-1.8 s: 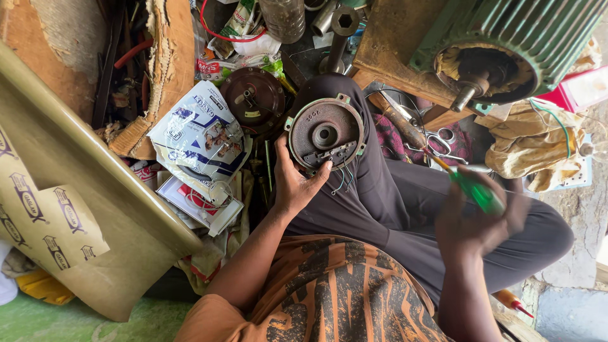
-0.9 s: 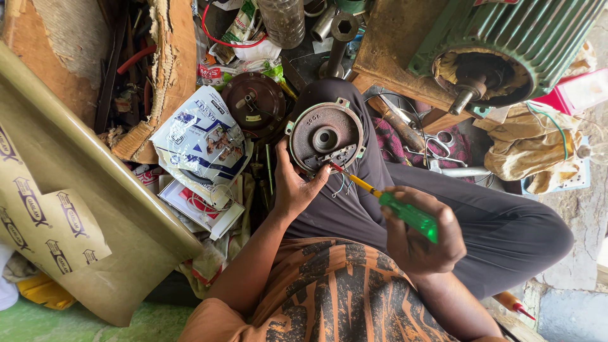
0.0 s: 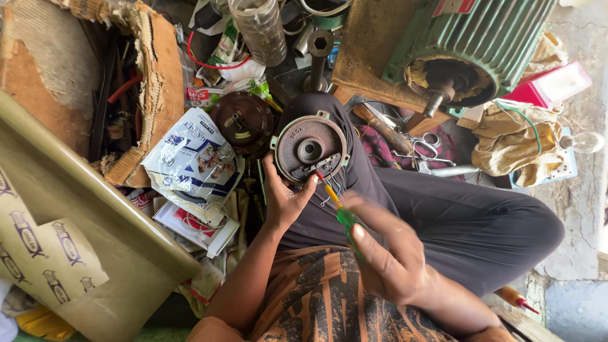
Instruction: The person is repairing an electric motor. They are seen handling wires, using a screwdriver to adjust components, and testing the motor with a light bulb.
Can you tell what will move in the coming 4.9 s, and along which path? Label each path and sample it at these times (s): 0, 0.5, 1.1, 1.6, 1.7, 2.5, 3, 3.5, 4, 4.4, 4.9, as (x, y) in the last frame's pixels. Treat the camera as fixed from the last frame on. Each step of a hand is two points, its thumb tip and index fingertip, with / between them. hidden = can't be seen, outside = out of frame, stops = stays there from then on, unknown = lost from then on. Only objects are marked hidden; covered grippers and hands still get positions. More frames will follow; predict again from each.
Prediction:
round metal motor end cover: (310, 150) (309, 150) (308, 150) (312, 150) (310, 151) (309, 151) (310, 152) (311, 150) (308, 154) (308, 153) (360, 188)
green-handled screwdriver: (345, 217) (352, 222) (347, 221) (339, 217) (350, 228) (334, 213) (340, 226) (330, 213) (325, 204) (361, 217) (411, 179)
left hand: (315, 176)/(286, 147) (315, 175)/(286, 147) (313, 176)/(284, 148) (302, 175)/(285, 145) (299, 174)/(286, 146) (283, 165)/(289, 150) (283, 164)/(287, 151) (284, 163)/(287, 151) (272, 149)/(282, 150) (277, 144)/(283, 149) (336, 157)/(335, 170)
right hand: (351, 237)/(353, 230) (337, 236)/(361, 236) (329, 247)/(346, 244) (342, 264)/(346, 259) (334, 252)/(343, 256) (333, 259)/(337, 253) (322, 252)/(331, 253) (316, 266)/(321, 256) (314, 274)/(336, 268) (356, 305)/(394, 290) (417, 174)/(415, 157)

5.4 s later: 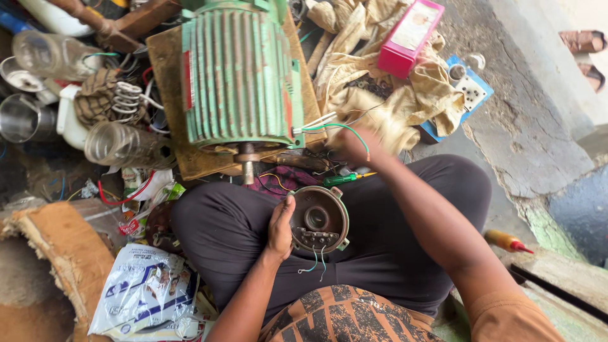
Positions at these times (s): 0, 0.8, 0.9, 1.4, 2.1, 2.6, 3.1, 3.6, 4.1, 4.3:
pink plastic box: (410, 36) (410, 36) (410, 36) (410, 36) (410, 36) (411, 42) (417, 56) (393, 44) (393, 40) (395, 39)
stained beige cloth: (378, 95) (381, 105) (380, 107) (386, 104) (379, 107) stops
right hand: (339, 150)/(344, 141) (330, 145)/(326, 133) (336, 139)/(334, 129) (339, 122)/(340, 91) (363, 119)/(360, 103) (411, 50)/(413, 33) (434, 50)/(430, 43) (386, 69)/(407, 28) (381, 69)/(382, 18) (372, 69)/(384, 12)

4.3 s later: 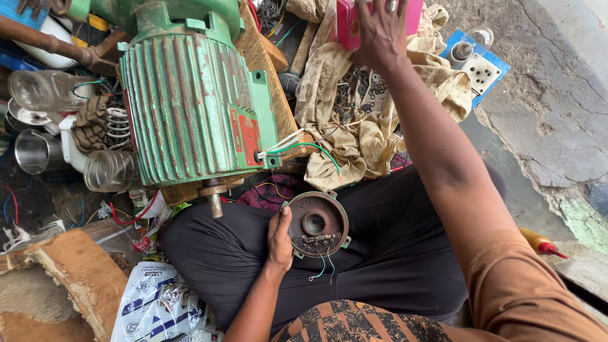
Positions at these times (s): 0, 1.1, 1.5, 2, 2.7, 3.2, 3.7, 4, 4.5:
round metal motor end cover: (315, 224) (315, 220) (316, 211) (319, 194) (324, 189) (348, 155) (345, 143) (344, 147) (335, 150)
pink plastic box: (378, 19) (386, 51) (370, 77) stops
stained beige cloth: (365, 105) (366, 102) (368, 102) (364, 99) (338, 119) stops
left hand: (284, 208)/(298, 209) (284, 205)/(298, 207) (285, 197)/(298, 194) (288, 184)/(302, 183) (298, 181)/(309, 178) (328, 144)/(329, 151) (334, 151)/(328, 142) (333, 156)/(322, 148) (361, 249)/(382, 254)
right hand: (359, 55)/outside (355, 97)/(348, 36) (350, 31)/outside (349, 61)/(358, 50) (408, 101)/(421, 82) (405, 172)/(402, 165) (391, 151)/(404, 142) (379, 140)/(387, 141) (400, 209)/(393, 217)

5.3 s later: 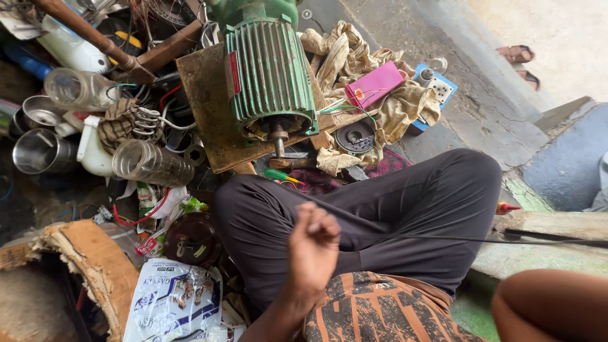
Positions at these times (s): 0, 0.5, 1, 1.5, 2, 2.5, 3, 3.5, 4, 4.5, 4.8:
black test leads with plug: (427, 237) (378, 200) (361, 176) (385, 169) (376, 168) (375, 167) (389, 160) (383, 164) stops
left hand: (299, 210)/(305, 215) (255, 211)/(259, 184) (330, 196)/(342, 181) (349, 192)/(356, 181) (338, 193)/(339, 190) (331, 190)/(333, 192) (352, 192)/(349, 194) (343, 164)/(340, 168) (346, 162)/(342, 168) (345, 162)/(341, 167) (334, 152)/(331, 157)
right hand: (537, 232)/(528, 230) (493, 105)/(487, 103) (380, 116)/(377, 114) (456, 81)/(447, 87) (415, 95)/(420, 86) (412, 121)/(416, 115) (357, 191)/(354, 189) (415, 159)/(418, 159) (407, 162)/(410, 163) stops

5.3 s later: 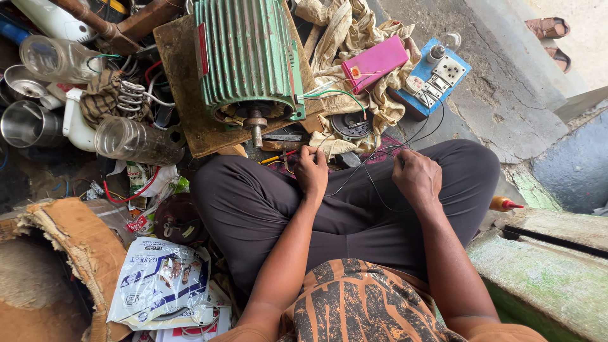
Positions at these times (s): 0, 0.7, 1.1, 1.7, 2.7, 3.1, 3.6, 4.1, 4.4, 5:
left hand: (320, 148)/(316, 152) (322, 151)/(317, 153) (321, 150)/(317, 152) (332, 157)/(327, 161) (354, 167)/(349, 169) (354, 166)/(347, 169) (353, 166)/(347, 169) (345, 161)/(339, 165) (349, 163)/(343, 166) (352, 165)/(347, 169)
right hand: (396, 157)/(400, 159) (389, 128)/(394, 128) stops

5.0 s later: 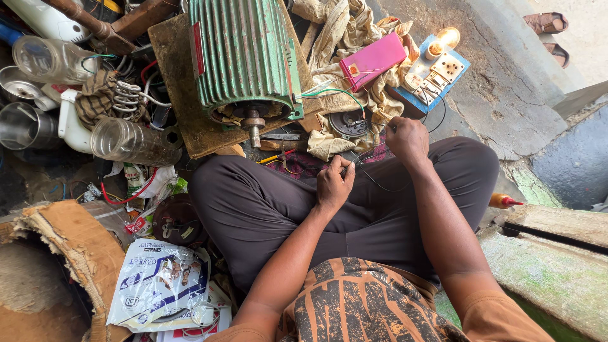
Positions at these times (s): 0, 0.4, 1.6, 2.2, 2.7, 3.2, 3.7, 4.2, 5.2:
black test leads with plug: (369, 165) (366, 164) (364, 162) (364, 162) (365, 162) (364, 163) (364, 163) (401, 142) (366, 167)
left hand: (353, 164)/(347, 167) (334, 157)/(330, 161) (330, 153)/(325, 155) (330, 153)/(325, 155) (330, 153)/(325, 155) (330, 153)/(325, 155) (332, 153)/(326, 157) (366, 161)/(371, 159) (327, 181)/(309, 168)
right hand: (387, 127)/(389, 124) (387, 128)/(390, 125) (386, 128)/(389, 125) (386, 129)/(389, 126) (390, 129)/(395, 126) (389, 127)/(393, 125) (387, 126)/(391, 123) (371, 166)/(375, 164) (418, 96)/(406, 87)

